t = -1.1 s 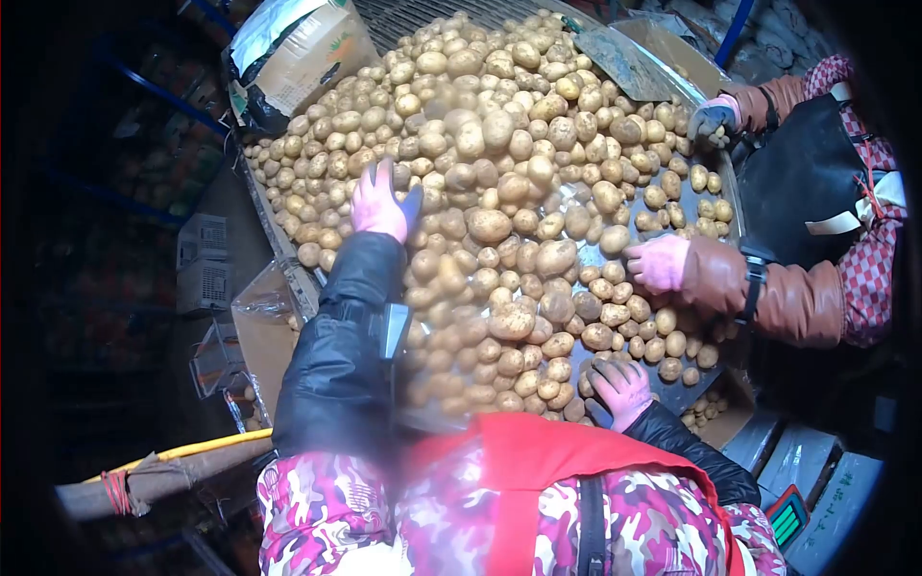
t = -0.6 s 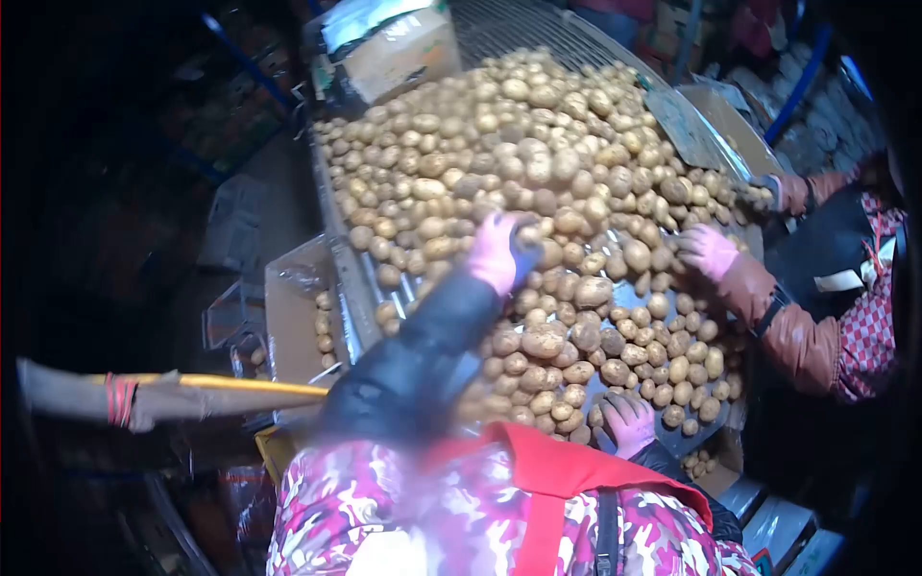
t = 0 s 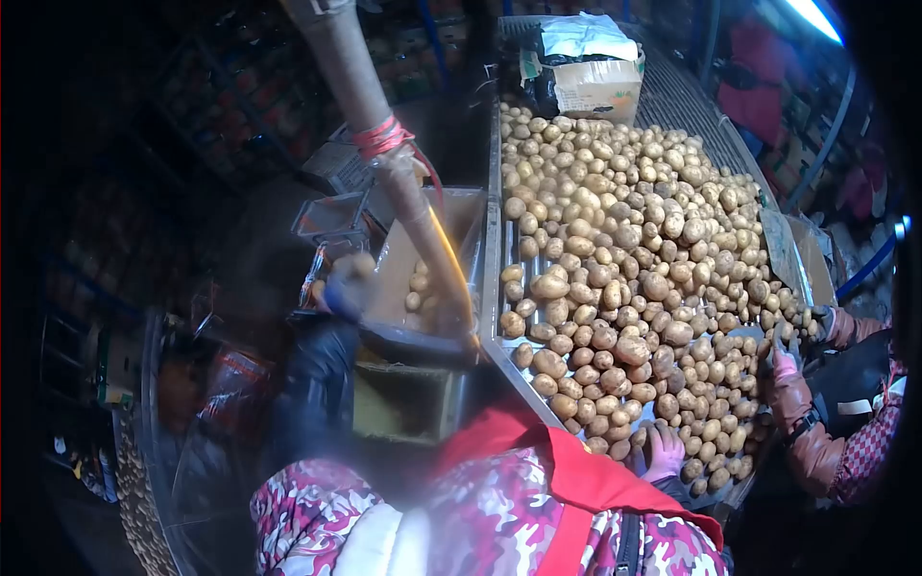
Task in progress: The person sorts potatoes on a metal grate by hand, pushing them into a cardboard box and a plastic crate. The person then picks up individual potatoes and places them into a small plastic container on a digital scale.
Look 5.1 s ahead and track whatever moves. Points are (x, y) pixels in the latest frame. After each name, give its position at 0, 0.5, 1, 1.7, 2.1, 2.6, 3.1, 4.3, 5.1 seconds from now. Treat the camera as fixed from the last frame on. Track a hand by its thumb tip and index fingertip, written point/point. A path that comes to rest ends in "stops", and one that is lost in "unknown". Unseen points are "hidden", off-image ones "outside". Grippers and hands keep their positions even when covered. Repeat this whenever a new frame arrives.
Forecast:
pale oval potato: hidden hidden hidden hidden hidden (630, 229) (608, 240) hidden hidden
bunch of small potatoes: (641, 438) (650, 437) (653, 433) (655, 430) (660, 424) (659, 423) (659, 421) (668, 487) hidden
left hand: (368, 279)/(368, 267) (526, 385)/(537, 373) (656, 331)/(671, 308) (618, 237)/(624, 229) (580, 245)/(573, 231) (643, 253)/(635, 232) (602, 228)/(613, 230) (632, 402)/(655, 387) (619, 417)/(636, 409)
right hand: (636, 454)/(650, 427) (643, 452)/(656, 430) (644, 448)/(655, 426) (650, 443)/(660, 425) (657, 438)/(665, 421) (659, 433)/(665, 417) (657, 432)/(664, 417) (632, 470)/(649, 455) (732, 507)/(747, 508)

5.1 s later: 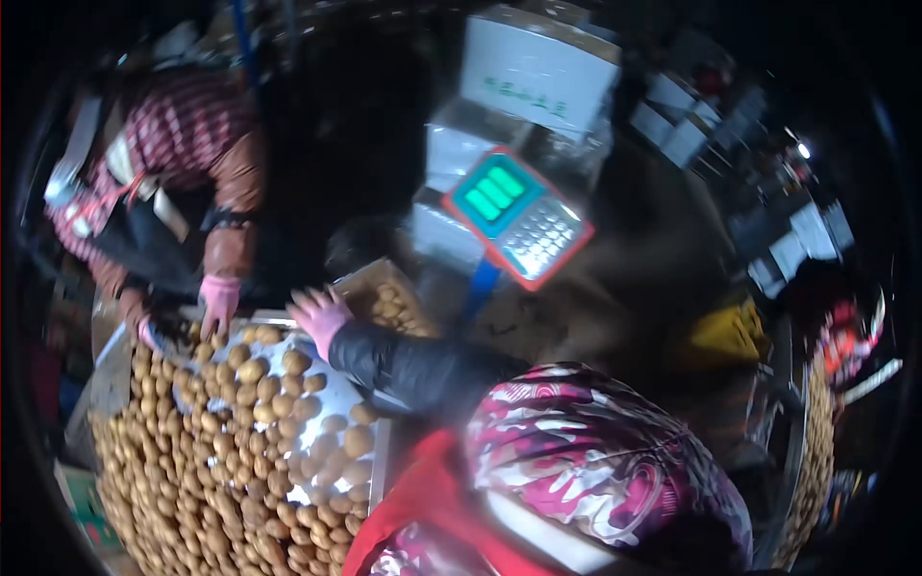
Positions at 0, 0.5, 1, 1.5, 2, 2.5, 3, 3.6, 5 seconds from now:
handful of large potatoes: hidden hidden hidden hidden (240, 562) (225, 556) outside outside hidden
brown potato: hidden hidden hidden hidden hidden hidden (224, 532) (261, 524) (326, 558)
left hand: (323, 522)/(306, 516) (325, 497)/(306, 487) outside (311, 530)/(281, 519) (237, 555)/(233, 566) (254, 549)/(228, 545) outside outside (335, 551)/(306, 548)
right hand: (303, 329)/(293, 307) (358, 396)/(355, 373) (364, 443)/(352, 442) (366, 451)/(335, 444) (360, 453)/(334, 447) (330, 468)/(304, 465) (229, 527)/(226, 527) (249, 532)/(249, 525) (319, 569)/(311, 552)

